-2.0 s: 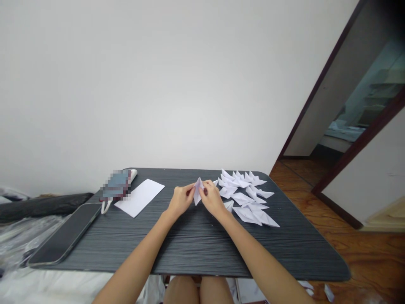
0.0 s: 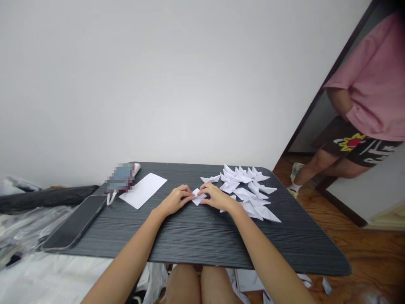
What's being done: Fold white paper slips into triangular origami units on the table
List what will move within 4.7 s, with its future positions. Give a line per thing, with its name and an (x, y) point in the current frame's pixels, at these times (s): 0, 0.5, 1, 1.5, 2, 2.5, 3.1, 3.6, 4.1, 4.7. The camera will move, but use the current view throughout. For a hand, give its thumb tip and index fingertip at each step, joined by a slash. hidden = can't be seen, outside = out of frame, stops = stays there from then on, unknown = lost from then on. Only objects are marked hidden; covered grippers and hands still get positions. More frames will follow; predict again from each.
left hand: (194, 198)/(197, 198) (191, 195)/(190, 198) (190, 192)/(189, 196) (190, 193)/(194, 194) (190, 202)/(198, 198) (184, 203)/(199, 195) (185, 202)/(198, 191) (191, 189)/(193, 189) (193, 198)/(195, 200) (193, 197)/(195, 197)
right hand: (201, 202)/(197, 197) (203, 194)/(201, 197) (202, 194)/(203, 194) (201, 196)/(200, 193) (210, 206)/(202, 199) (208, 201)/(201, 200) (197, 195)/(197, 189) (197, 189)/(196, 190) (201, 198)/(199, 202) (202, 197)/(199, 195)

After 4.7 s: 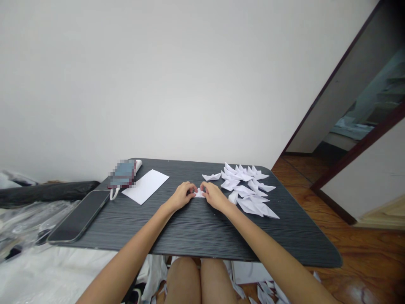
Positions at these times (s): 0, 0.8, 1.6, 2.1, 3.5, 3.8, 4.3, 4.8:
folded white origami paper: (199, 193) (201, 194) (208, 189) (200, 188) (200, 186) (199, 183) (200, 180) (203, 188)
left hand: (195, 194)/(197, 193) (198, 200)/(196, 204) (205, 193)/(202, 192) (203, 191)/(203, 188) (196, 186)/(201, 179) (196, 180)/(199, 179) (202, 185)/(197, 178) (207, 192)/(205, 197)
right hand: (204, 194)/(201, 191) (212, 207)/(203, 203) (204, 189)/(202, 183) (203, 188)/(198, 185) (203, 185)/(199, 179) (203, 183)/(199, 176) (204, 182)/(201, 173) (203, 183)/(201, 182)

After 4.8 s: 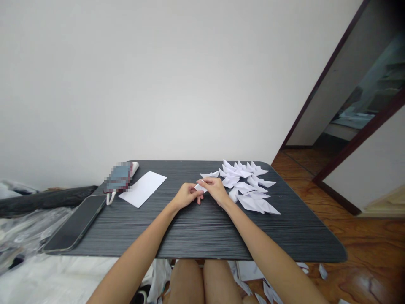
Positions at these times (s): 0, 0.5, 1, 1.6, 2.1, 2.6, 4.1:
left hand: (205, 192)/(203, 197) (206, 190)/(205, 196) (204, 188)/(203, 195) (198, 184)/(199, 181) stops
right hand: (200, 182)/(198, 182) (199, 182)/(198, 184) (200, 183)/(201, 187) (198, 185)/(195, 184) (198, 188)/(195, 182) (197, 190)/(198, 182) (199, 191)/(200, 183)

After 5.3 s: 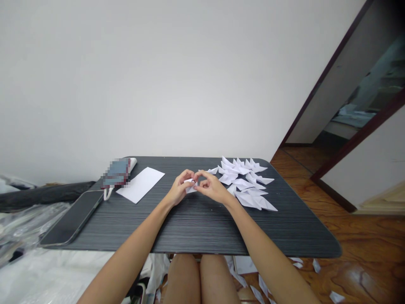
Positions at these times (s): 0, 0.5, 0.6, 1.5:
folded white origami paper: (191, 186) (195, 179) (198, 179) (199, 177)
left hand: (195, 184)/(194, 179) (191, 175)/(192, 174) (192, 177)/(192, 176) (195, 183)/(197, 181)
right hand: (196, 188)/(196, 182) (205, 178)/(202, 178) (206, 176)/(204, 176) (200, 182)/(203, 182)

